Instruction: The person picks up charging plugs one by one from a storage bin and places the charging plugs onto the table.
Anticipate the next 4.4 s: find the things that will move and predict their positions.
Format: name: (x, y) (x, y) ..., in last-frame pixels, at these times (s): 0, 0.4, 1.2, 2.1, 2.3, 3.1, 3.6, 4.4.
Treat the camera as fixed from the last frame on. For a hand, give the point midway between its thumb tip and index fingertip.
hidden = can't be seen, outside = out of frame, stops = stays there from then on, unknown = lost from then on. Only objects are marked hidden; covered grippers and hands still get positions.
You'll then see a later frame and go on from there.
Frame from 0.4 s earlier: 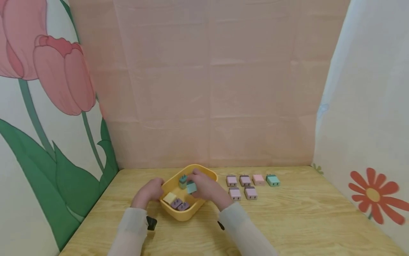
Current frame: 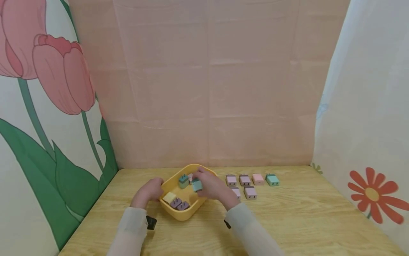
teal charging plug: (197, 186) (209, 183) (242, 179) (258, 180) (260, 181) (262, 188) stops
right hand: (205, 187) (216, 185) (249, 181) (266, 183) (267, 184) (270, 189) stops

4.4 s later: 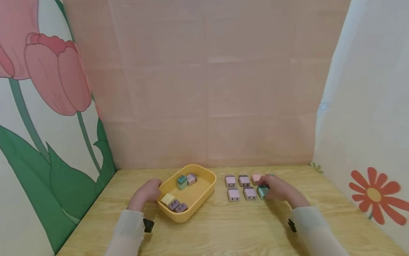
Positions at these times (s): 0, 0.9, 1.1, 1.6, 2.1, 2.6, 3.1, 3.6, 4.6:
right hand: (272, 192) (271, 190) (271, 190) (265, 182) (261, 178) (225, 177) (183, 195) (181, 207) (191, 202)

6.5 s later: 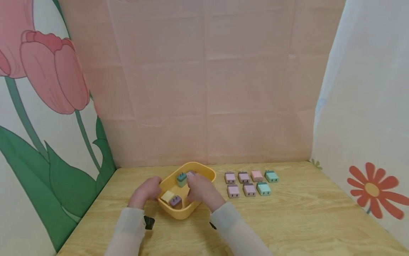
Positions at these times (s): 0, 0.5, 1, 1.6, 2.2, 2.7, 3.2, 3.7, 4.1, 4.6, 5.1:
purple charging plug: hidden hidden (190, 183) (192, 176) (204, 168) (229, 159) (269, 168) (280, 186) (280, 190) stops
right hand: (199, 195) (200, 193) (201, 190) (200, 181) (211, 171) (236, 161) (275, 168) (286, 180) (286, 185) (287, 187) (287, 189)

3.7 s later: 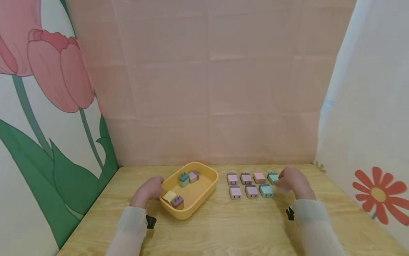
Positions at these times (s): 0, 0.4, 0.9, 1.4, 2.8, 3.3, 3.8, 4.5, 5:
right hand: (288, 183) (289, 187) (290, 190) (290, 191) (292, 190) (294, 186) (290, 172) (255, 166) (196, 186)

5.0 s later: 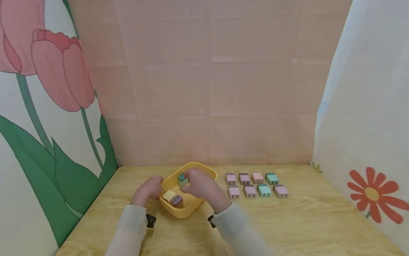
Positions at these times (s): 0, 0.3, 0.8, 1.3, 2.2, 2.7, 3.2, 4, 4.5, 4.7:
purple charging plug: (176, 201) (176, 201) (177, 201) (179, 198) (181, 197) (182, 193) (182, 189) (186, 181) (195, 174) (203, 171)
right hand: (194, 185) (185, 195) (185, 199) (190, 200) (191, 199) (192, 197) (192, 196) (195, 189) (204, 181) (212, 177)

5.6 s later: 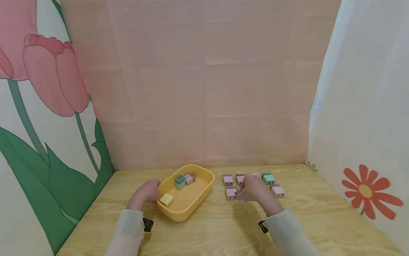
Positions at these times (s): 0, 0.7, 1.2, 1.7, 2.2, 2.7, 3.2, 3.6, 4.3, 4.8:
purple charging plug: (242, 196) (238, 210) (236, 211) (236, 211) (236, 211) (235, 211) (235, 210) (235, 209) (235, 209) hidden
right hand: (254, 197) (246, 205) (245, 205) (245, 206) (244, 206) (243, 206) (243, 205) (246, 194) (233, 173) (201, 170)

